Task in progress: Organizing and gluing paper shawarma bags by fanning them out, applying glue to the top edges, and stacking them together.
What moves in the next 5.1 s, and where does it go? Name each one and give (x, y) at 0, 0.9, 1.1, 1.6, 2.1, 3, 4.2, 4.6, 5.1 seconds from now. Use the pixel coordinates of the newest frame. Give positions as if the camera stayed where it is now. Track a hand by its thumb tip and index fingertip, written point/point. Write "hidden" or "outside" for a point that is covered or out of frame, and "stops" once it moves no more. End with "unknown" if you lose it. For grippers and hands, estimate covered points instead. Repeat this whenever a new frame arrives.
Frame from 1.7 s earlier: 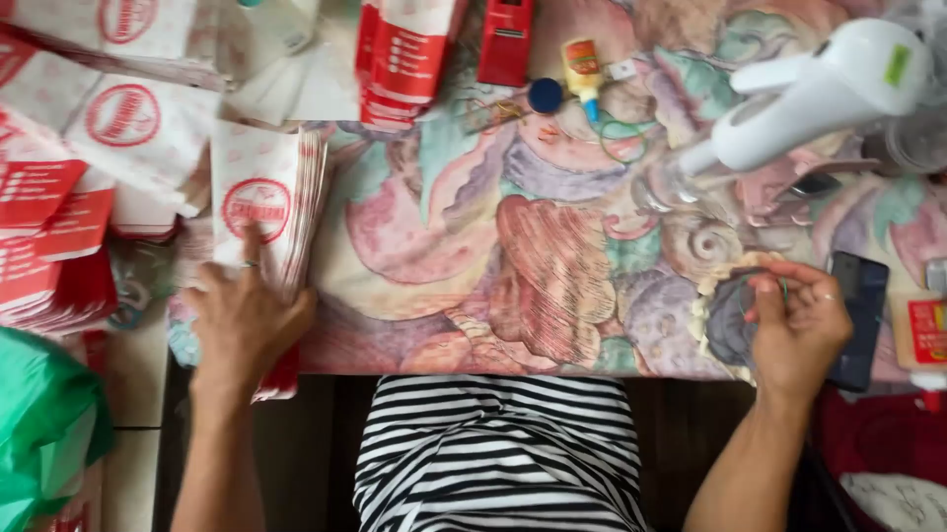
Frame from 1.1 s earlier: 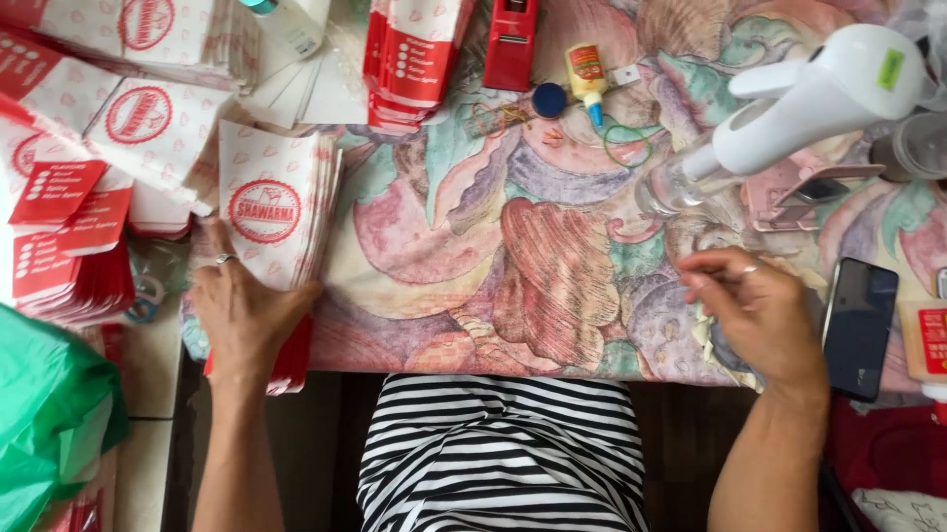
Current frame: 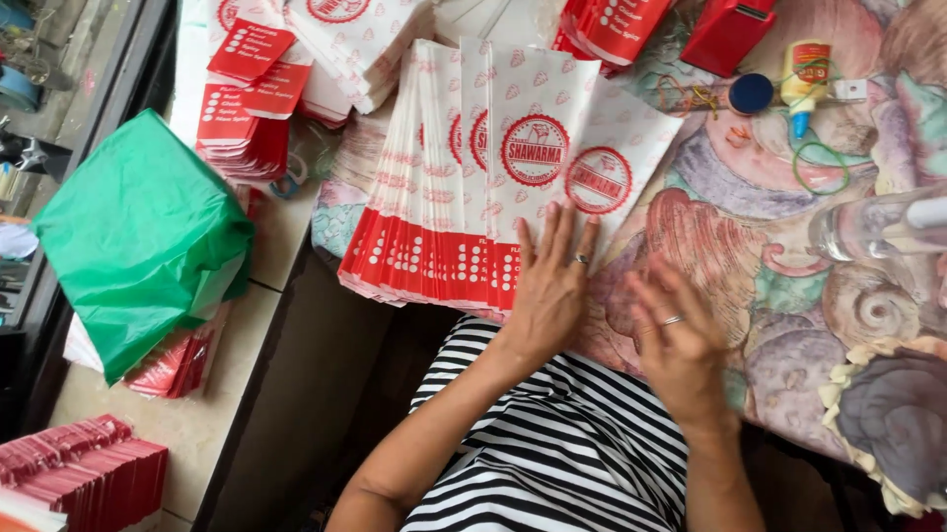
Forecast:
shawarma paper bag: (595, 192) (693, 235) (690, 237) (689, 239) (688, 242) (725, 259) (869, 301) (864, 304) (850, 305)
shawarma paper bag: (530, 180) (530, 180) (530, 180) (530, 180) (530, 180) (530, 180) (530, 180) (533, 189) (712, 260)
white and clear spray bottle: (906, 225) (906, 225) (906, 225) (906, 225) (906, 225) outside outside stops
left hand: (571, 276)/(599, 218) (637, 357)/(639, 343) (641, 365)/(640, 354) (643, 353)/(640, 352) (630, 345)/(643, 343) (651, 357)/(695, 332) (809, 417)/(833, 384) (516, 256)/(547, 204) (652, 311)/(701, 273)
right hand: (632, 304)/(628, 274) (635, 365)/(642, 346) (637, 372)/(651, 352) (652, 362)/(658, 361) (665, 358)/(666, 351) outside outside (798, 405)/(830, 379) (768, 406)/(789, 379)

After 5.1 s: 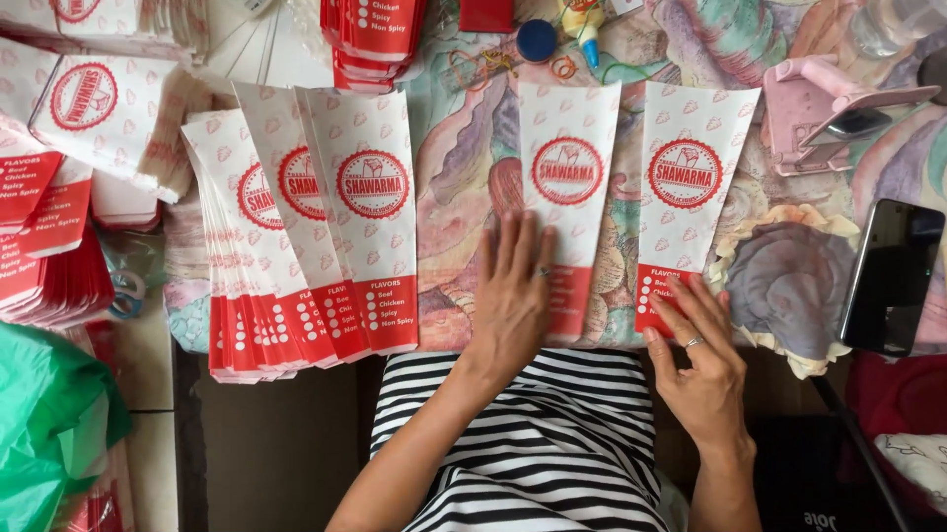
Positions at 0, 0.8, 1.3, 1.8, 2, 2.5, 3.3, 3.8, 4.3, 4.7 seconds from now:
shawarma paper bag: (564, 207) (571, 208) (572, 206) (571, 208) (573, 207) (576, 210) (617, 199) stops
shawarma paper bag: (376, 219) (376, 219) (376, 219) (376, 219) (376, 219) (376, 215) (542, 210) (546, 199) (545, 208) (545, 208)
left hand: (524, 279)/(548, 227) (569, 344)/(566, 336) (570, 326)/(566, 323) (553, 328)/(565, 323) (556, 331)/(569, 327) (363, 316)/(368, 244) (554, 308)/(545, 259) (545, 320)/(545, 297) (545, 342)/(543, 334) (544, 329)/(542, 326)
right hand: (649, 329)/(655, 298) (580, 343)/(582, 333) (580, 328)/(587, 328) (595, 328)/(586, 323) (598, 322)/(580, 318) (578, 323)/(572, 301) (658, 309)/(658, 288) (643, 316)/(644, 302) (557, 342)/(559, 330) (558, 332)/(566, 331)

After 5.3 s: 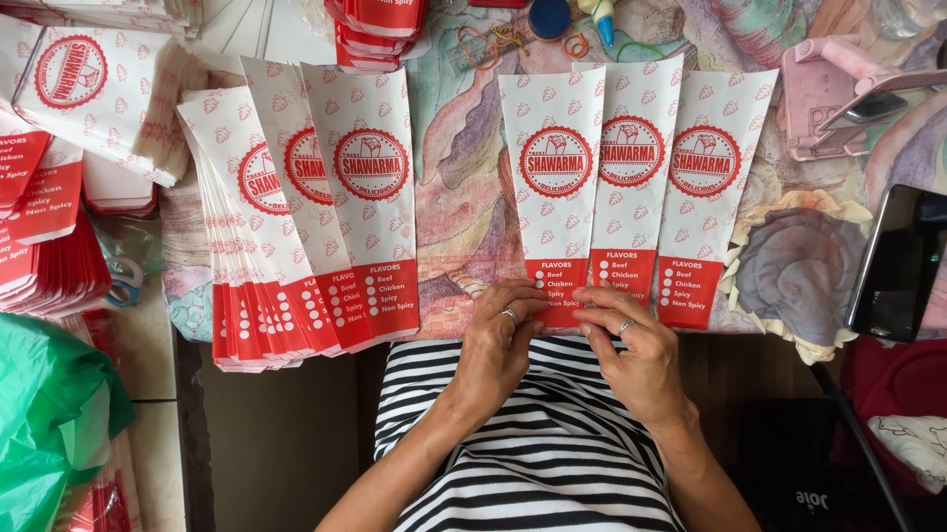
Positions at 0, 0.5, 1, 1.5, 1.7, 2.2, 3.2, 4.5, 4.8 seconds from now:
shawarma paper bag: (376, 199) (376, 199) (376, 199) (368, 204) (392, 206) (499, 186) (495, 195) (497, 192) (497, 187)
left hand: (543, 319)/(549, 309) (549, 319)/(574, 283) (551, 317)/(573, 290) (377, 295)/(391, 235) (402, 303)/(420, 235) (536, 269)/(523, 237) (494, 330)/(494, 324) (489, 318)/(500, 293) (493, 313)/(506, 286)
right hand: (580, 318)/(573, 314) (613, 315)/(612, 293) (618, 317)/(618, 294) (619, 316)/(621, 302) (610, 309)/(610, 297) (593, 308)/(592, 291) (513, 329)/(514, 322) (558, 308)/(541, 302) (555, 311)/(554, 291)

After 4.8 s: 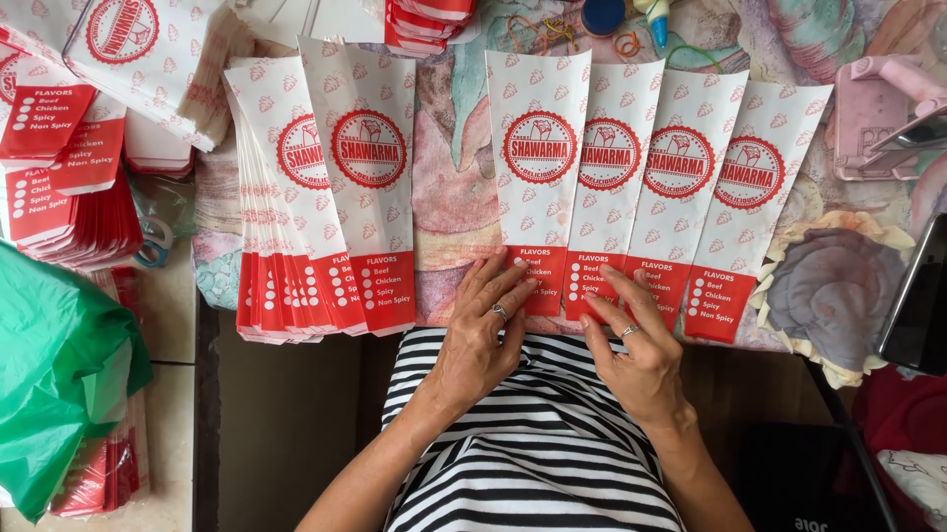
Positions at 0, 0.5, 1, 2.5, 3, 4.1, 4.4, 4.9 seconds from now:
stack of shawarma paper bags: (324, 197) (324, 197) (324, 197) (324, 197) (324, 197) (324, 197) (324, 197) (288, 194)
shawarma paper bag: (373, 185) (373, 185) (407, 188) (459, 182) (461, 186) (465, 187) (463, 186) (483, 183)
shawarma paper bag: hidden hidden (312, 199) (312, 199) (312, 199) (312, 199) (312, 199) (255, 206)
left hand: (520, 309)/(537, 283) (519, 316)/(528, 291) (419, 276)/(423, 232) (467, 296)/(466, 276) (455, 321)/(464, 309) (444, 303)/(457, 296) (413, 281)/(419, 274) (332, 246)/(235, 187)
right hand: (585, 313)/(587, 292) (577, 315)/(583, 295) (534, 312)/(534, 295) (508, 312)/(505, 299) (477, 322)/(481, 309) (486, 307)/(482, 302) (484, 311)/(471, 295) (485, 311)/(467, 294)

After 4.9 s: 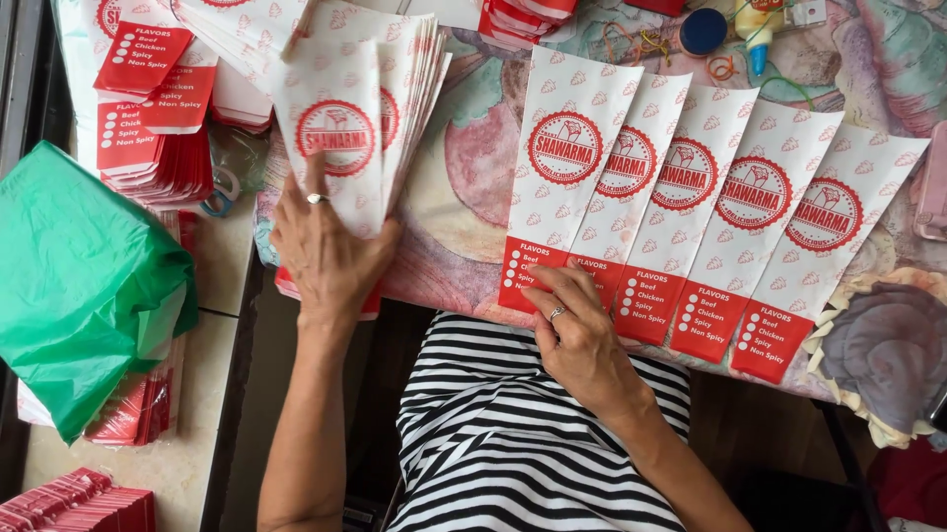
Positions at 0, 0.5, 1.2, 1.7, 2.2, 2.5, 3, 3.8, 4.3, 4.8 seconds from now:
shawarma paper bag: (336, 171) (343, 173) (483, 167) (482, 166) (479, 171) stops
left hand: (394, 223)/(315, 150) (378, 205)/(368, 183) (505, 217)/(505, 171) (467, 247)/(468, 233) (446, 305)/(457, 290) (441, 302)/(450, 294) (449, 287)/(447, 284) (437, 291)/(453, 270) (447, 298)/(453, 275) (443, 299)/(447, 280)
right hand: (534, 310)/(521, 291) (535, 312)/(513, 297) (542, 313)/(518, 301) (541, 314)/(512, 307) (467, 306)/(470, 294) (466, 307)/(469, 300) (470, 296)/(474, 295) (479, 296)/(469, 283) (725, 268)/(733, 261) (841, 145)/(833, 135)

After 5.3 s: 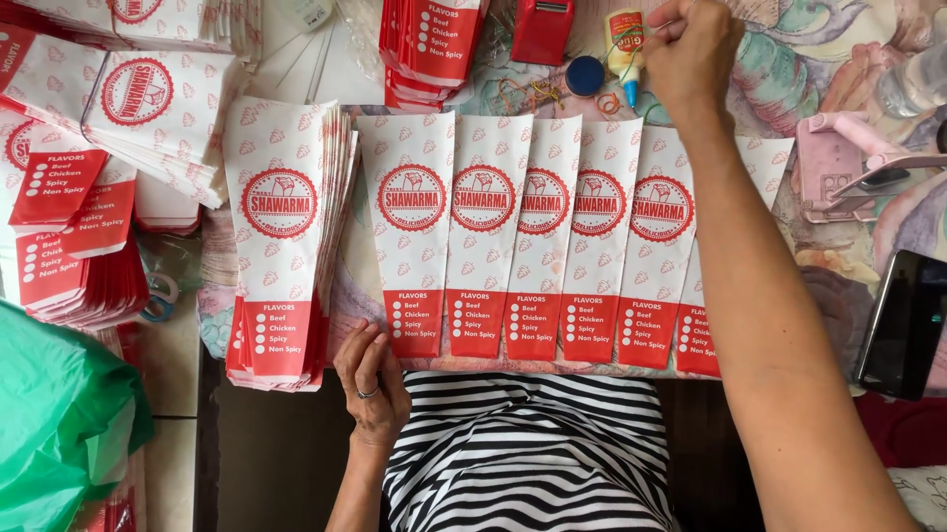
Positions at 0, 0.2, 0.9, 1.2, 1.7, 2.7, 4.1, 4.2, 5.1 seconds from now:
small yellow glue bottle: (626, 50) (626, 50) (626, 50) (626, 50) (627, 50) (695, 35) (717, 91) (717, 91) hidden
green rubber band: (633, 59) (631, 63) (633, 59) (627, 41) hidden hidden hidden hidden hidden
large glue bottle with red label and nozzle: outside outside outside outside outside outside outside outside (825, 408)
left hand: (389, 356)/(381, 340) (389, 356)/(383, 340) (389, 357)/(385, 340) (388, 357)/(386, 340) (392, 356)/(387, 339) (408, 372)/(395, 360) (686, 350)/(694, 353) (675, 355)/(692, 354) (677, 380)/(698, 344)
right hand: (659, 39)/(650, 32) (639, 28)/(667, 28) (658, 33)/(653, 34) (652, 40)/(642, 36) (611, 61)/(650, 27) (687, 35)/(699, 26) unknown

